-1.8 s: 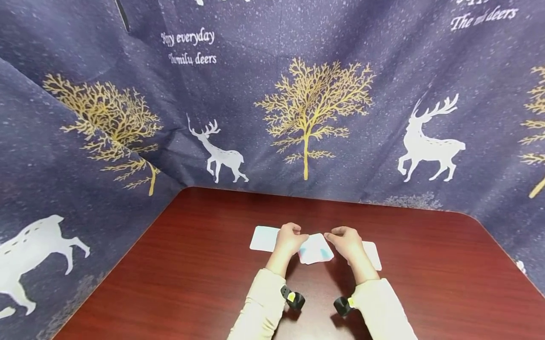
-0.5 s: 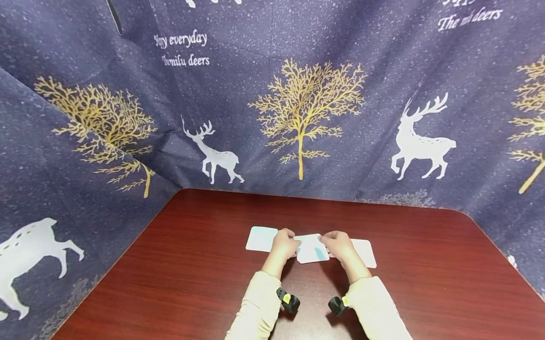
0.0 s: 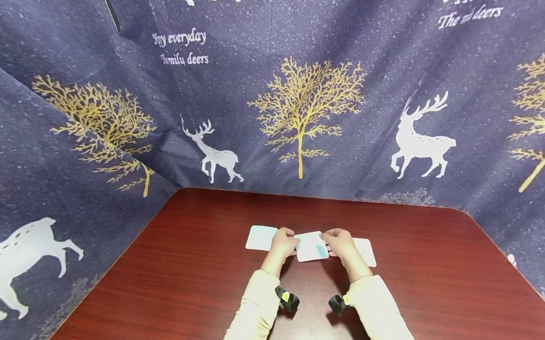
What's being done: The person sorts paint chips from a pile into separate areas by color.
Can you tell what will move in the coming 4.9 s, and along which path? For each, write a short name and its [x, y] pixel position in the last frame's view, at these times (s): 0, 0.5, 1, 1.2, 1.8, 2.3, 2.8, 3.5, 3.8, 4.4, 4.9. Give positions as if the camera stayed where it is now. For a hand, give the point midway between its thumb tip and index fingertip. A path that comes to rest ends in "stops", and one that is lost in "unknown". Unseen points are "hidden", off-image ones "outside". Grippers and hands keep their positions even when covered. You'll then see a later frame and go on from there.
light blue paint chip: [311, 246] [310, 249] [310, 246] [310, 246] [309, 244] [309, 241] [302, 242] [272, 235] [264, 235] [258, 234] [260, 237]
left hand: [297, 237] [296, 237] [295, 235] [296, 233] [296, 234] [293, 234] [288, 235] [261, 231] [253, 232] stops
right hand: [322, 236] [323, 242] [322, 238] [322, 236] [322, 236] [324, 236] [318, 237] [289, 233] [280, 233] [273, 233] [274, 236]

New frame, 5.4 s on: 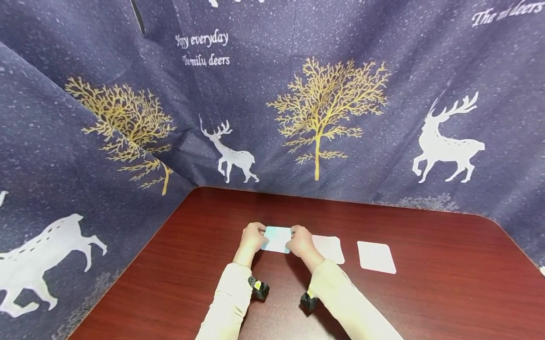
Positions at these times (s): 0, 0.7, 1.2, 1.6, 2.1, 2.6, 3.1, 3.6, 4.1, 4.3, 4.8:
left hand: [266, 235] [266, 230] [283, 221] [302, 222] [312, 233] stops
right hand: [292, 244] [293, 233] [319, 227] [336, 226] [341, 234] stops

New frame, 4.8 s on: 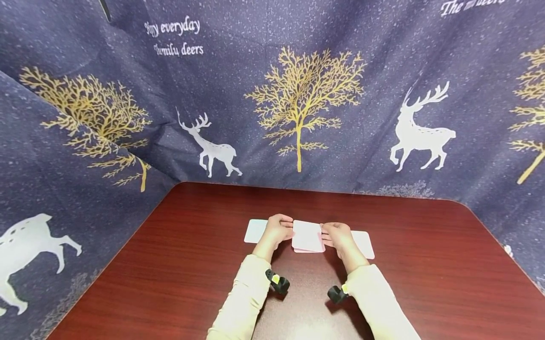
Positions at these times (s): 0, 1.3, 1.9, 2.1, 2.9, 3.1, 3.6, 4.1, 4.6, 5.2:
pink paint chip: [307, 236] [323, 230] [345, 232] [347, 233] [354, 242] [354, 244] [355, 245] stops
left hand: [293, 228] [310, 223] [329, 227] [332, 229] [341, 241] [342, 242] [345, 244] [344, 241] [336, 234] [314, 223]
right hand: [322, 227] [339, 226] [360, 229] [363, 230] [368, 240] [368, 241] [369, 243] [368, 242] [360, 231] [337, 221]

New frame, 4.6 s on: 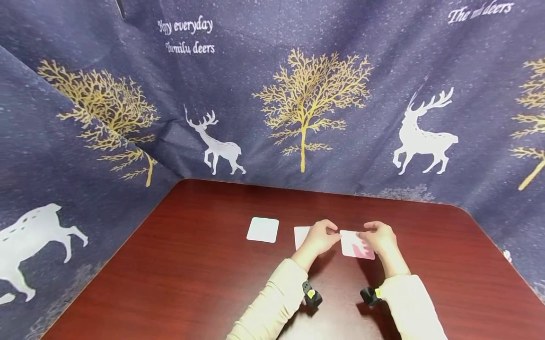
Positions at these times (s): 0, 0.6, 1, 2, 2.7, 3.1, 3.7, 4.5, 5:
pink paint chip: [302, 236] [302, 236] [302, 236] [309, 238] [309, 237] [309, 235] [306, 228] [292, 224] [318, 221]
left hand: [338, 234] [317, 223] [305, 220] [301, 228] [300, 229] [299, 230] [294, 221] [282, 216] [304, 215]
right hand: [362, 232] [340, 221] [329, 222] [319, 231] [322, 236] [321, 236] [320, 228] [308, 222] [333, 218]

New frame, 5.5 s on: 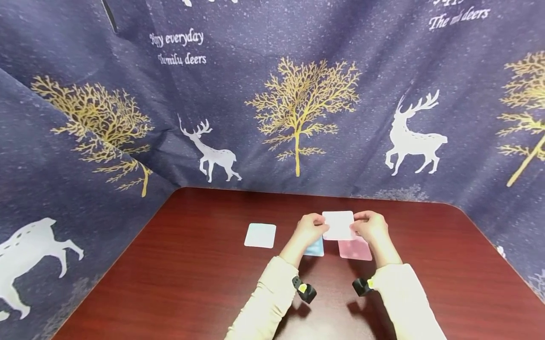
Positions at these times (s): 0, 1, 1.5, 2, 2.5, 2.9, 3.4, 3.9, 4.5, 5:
pink paint chip: [338, 226] [353, 241] [355, 244] stops
light blue paint chip: [314, 247] [314, 247] [314, 247] [314, 247] [314, 247] [314, 247] [309, 241] stops
left hand: [327, 225] [342, 235] [341, 235] [326, 228] [305, 221] [298, 228] [300, 234] stops
right hand: [353, 224] [365, 235] [364, 237] [356, 231] [333, 225] [321, 231] [320, 234] [321, 235] [323, 243] [323, 240]

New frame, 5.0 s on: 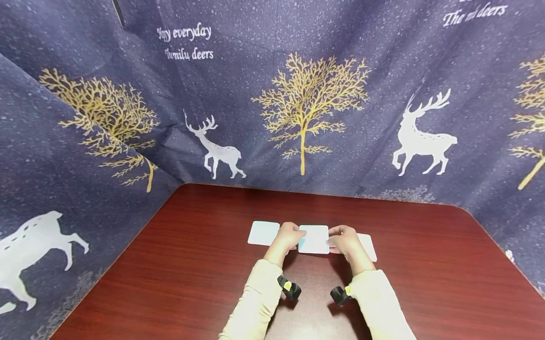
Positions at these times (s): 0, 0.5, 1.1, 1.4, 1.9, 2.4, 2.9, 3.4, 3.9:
light blue paint chip: [313, 239] [306, 230] [278, 221] [265, 221] [260, 223] [259, 228] stops
left hand: [303, 236] [294, 223] [268, 215] [255, 216] [249, 220] [248, 225] [249, 228] stops
right hand: [328, 239] [322, 233] [296, 224] [283, 223] [276, 226] [275, 230] stops

